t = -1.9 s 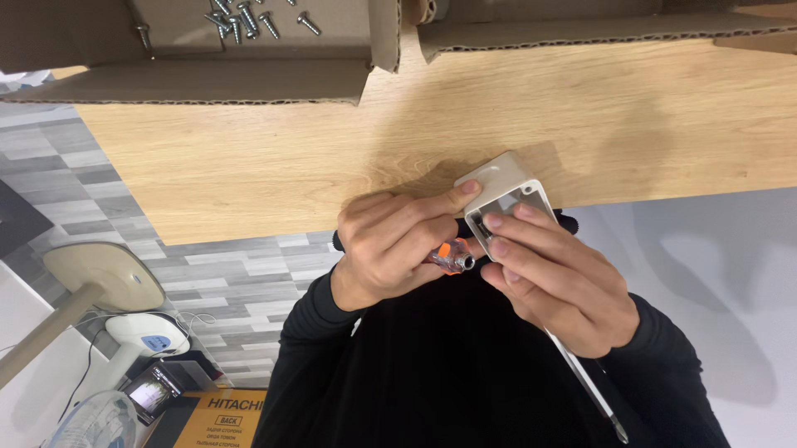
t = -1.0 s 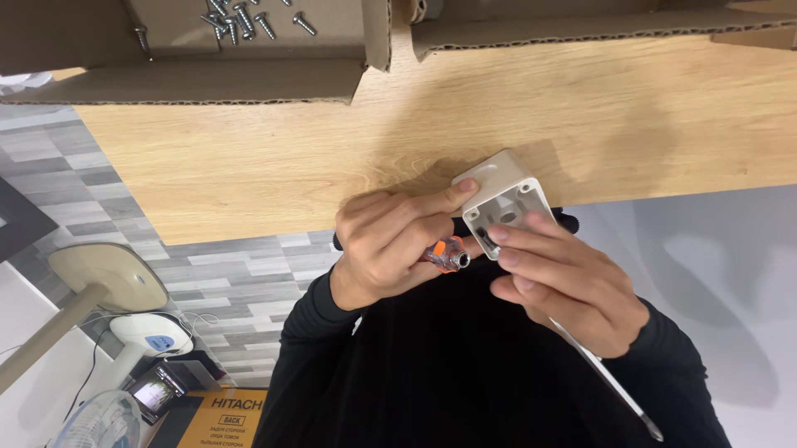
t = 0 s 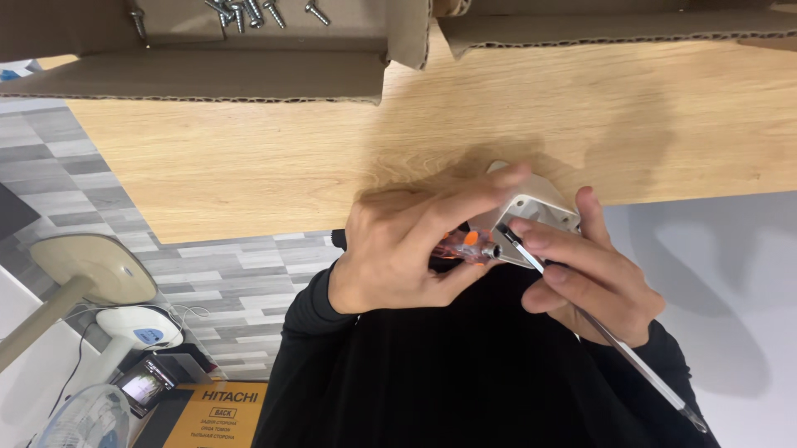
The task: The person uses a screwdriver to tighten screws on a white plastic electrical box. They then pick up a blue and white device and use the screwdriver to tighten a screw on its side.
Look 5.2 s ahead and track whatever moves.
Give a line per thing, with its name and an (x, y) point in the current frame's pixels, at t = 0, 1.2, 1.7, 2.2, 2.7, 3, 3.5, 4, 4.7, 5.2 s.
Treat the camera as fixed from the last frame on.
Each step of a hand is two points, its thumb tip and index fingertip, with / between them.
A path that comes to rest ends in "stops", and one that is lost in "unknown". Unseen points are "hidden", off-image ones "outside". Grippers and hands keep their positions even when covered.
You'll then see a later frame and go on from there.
long metal screwdriver shaft: (598, 325) (597, 367) (605, 365) (598, 368) (599, 362) (597, 361) stops
left hand: (498, 230)/(496, 187) (505, 240)/(504, 189) (503, 241)/(484, 190) (501, 241)/(485, 191) (502, 246)/(484, 188) (499, 241)/(483, 189) (501, 250)/(483, 190) (499, 253)/(483, 191) (500, 245)/(483, 191) (503, 254)/(483, 191)
right hand: (530, 292)/(552, 265) (526, 288)/(532, 285) (522, 296)/(534, 296) (521, 294)/(529, 294) (518, 293)/(529, 292) (514, 290)/(525, 288) (514, 291)/(522, 289) (515, 289)/(527, 292) stops

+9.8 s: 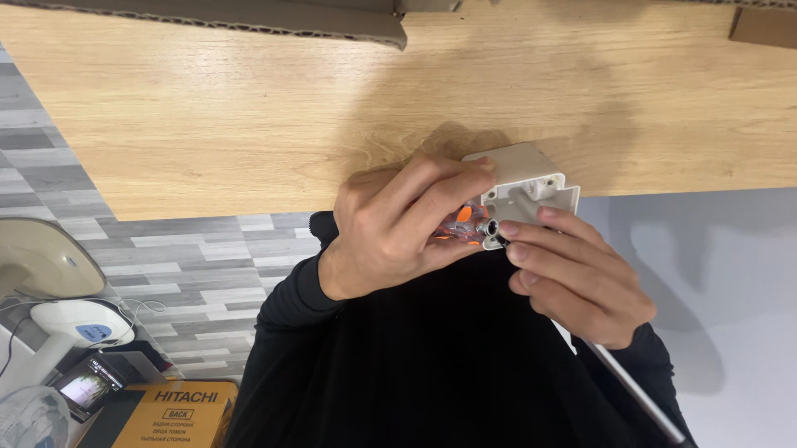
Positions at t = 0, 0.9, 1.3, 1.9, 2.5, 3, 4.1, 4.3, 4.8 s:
white plastic electrical box: (522, 195) (521, 203) (519, 206) (518, 209) (509, 212) (520, 200) (523, 193) stops
long metal screwdriver shaft: (594, 345) (594, 312) (583, 310) (585, 310) (570, 302) (577, 308) (573, 298) (572, 299) (567, 300)
left hand: (500, 234)/(483, 172) (510, 251)/(502, 165) (504, 252)/(500, 166) (499, 250)/(501, 170) (521, 262)/(480, 186) (494, 236)/(488, 169) (505, 228)/(498, 171) stops
right hand: (512, 279)/(526, 281) (511, 259)/(525, 248) (502, 267)/(518, 254) (496, 260)/(515, 254) (514, 253)/(527, 239) (527, 248)/(540, 244) (517, 231)/(533, 233) (517, 234)/(535, 236) (517, 234)/(528, 236)

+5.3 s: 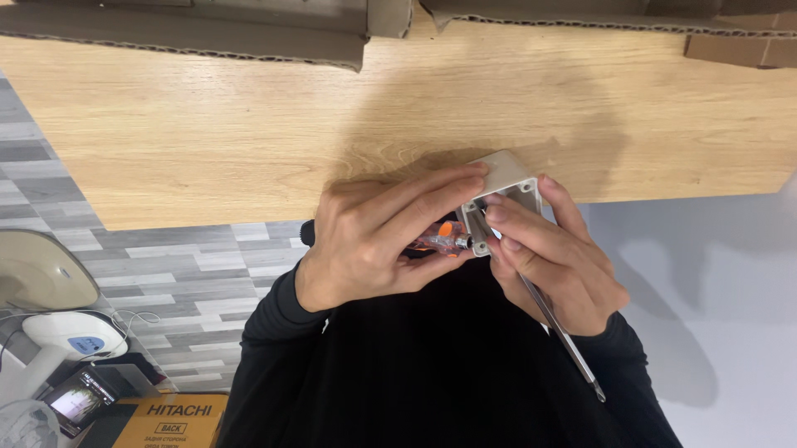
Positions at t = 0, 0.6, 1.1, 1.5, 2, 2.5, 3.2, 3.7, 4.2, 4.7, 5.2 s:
white plastic electrical box: (499, 200) (498, 202) (500, 203) (500, 203) (499, 204) (500, 204) (502, 204) (502, 206) (504, 206) (512, 211) (519, 222)
orange translucent screwdriver handle: (432, 238) (432, 238) (434, 239) (433, 240) (433, 240) (434, 240) (435, 241) (437, 241) (437, 242) (442, 243) (447, 246)
long metal screwdriver shaft: (539, 301) (541, 305) (539, 305) (542, 306) (542, 307) (540, 302) (536, 309) (534, 313) (531, 314) (538, 326) (544, 332)
left hand: (482, 236)/(476, 182) (484, 235)/(474, 183) (481, 233)/(476, 184) (484, 235)/(474, 185) (484, 237)/(477, 184) (484, 235)/(477, 185) (484, 240)/(477, 188) (485, 243)/(478, 188) (486, 238)/(478, 188) (496, 244)/(485, 192) (499, 247)/(495, 204)
right hand: (493, 237)/(501, 240) (492, 237)/(503, 244) (493, 236)/(505, 244) (493, 244)/(504, 245) (492, 243)/(503, 244) (493, 237)/(504, 244) (490, 246)/(500, 247) (489, 248)/(498, 249) (482, 243)/(491, 249) (479, 256)/(492, 264) (486, 258)/(500, 267)

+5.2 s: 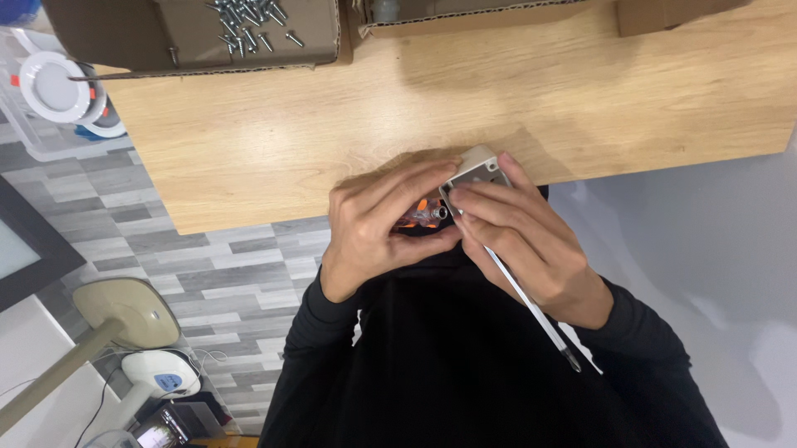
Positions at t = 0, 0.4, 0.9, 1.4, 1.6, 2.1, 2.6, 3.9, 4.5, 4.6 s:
white plastic electrical box: (477, 185) (480, 191) (487, 213) outside outside outside outside outside outside outside
orange translucent screwdriver handle: (421, 213) (421, 215) (417, 219) outside outside outside outside outside (449, 441) (451, 442)
long metal screwdriver shaft: (511, 279) (512, 284) (606, 290) (675, 357) (671, 373) (648, 401) (633, 417) outside outside outside
left hand: (469, 213)/(453, 171) (473, 216)/(460, 174) (482, 235)/(461, 194) outside outside outside outside outside (537, 440)/outside outside
right hand: (456, 221)/(462, 222) (454, 226)/(471, 228) (547, 234)/(564, 235) (634, 311)/(651, 301) (635, 328)/(652, 318) (611, 356)/(631, 350) (598, 381)/(609, 365) outside outside outside

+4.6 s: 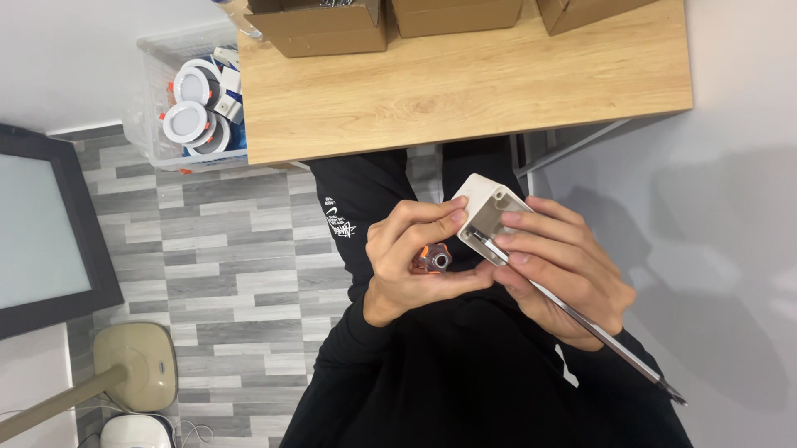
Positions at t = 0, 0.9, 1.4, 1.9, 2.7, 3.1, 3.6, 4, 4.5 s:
white plastic electrical box: (496, 219) (470, 135) (449, 88) (444, 80) (450, 83) (449, 77) (453, 79) stops
orange translucent screwdriver handle: (431, 256) (423, 162) (412, 118) (403, 98) (373, 92) stops
long metal screwdriver shaft: (570, 311) (574, 160) (535, 99) (515, 66) (509, 83) (515, 80) (505, 96) (498, 108) (502, 110)
left hand: (506, 261)/(461, 218) (473, 172)/(443, 116) (451, 118)/(425, 78) (442, 111)/(413, 59) (409, 88)/(409, 72) (466, 89)/(428, 53) (451, 83)/(438, 57) stops
right hand: (493, 272)/(512, 262) (512, 154)/(508, 140) (480, 107)/(487, 101) (476, 80)/(475, 79) (473, 93)/(474, 90) (475, 97)/(475, 90) (470, 110)/(472, 103) (468, 119)/(470, 109) (468, 123)/(474, 114)

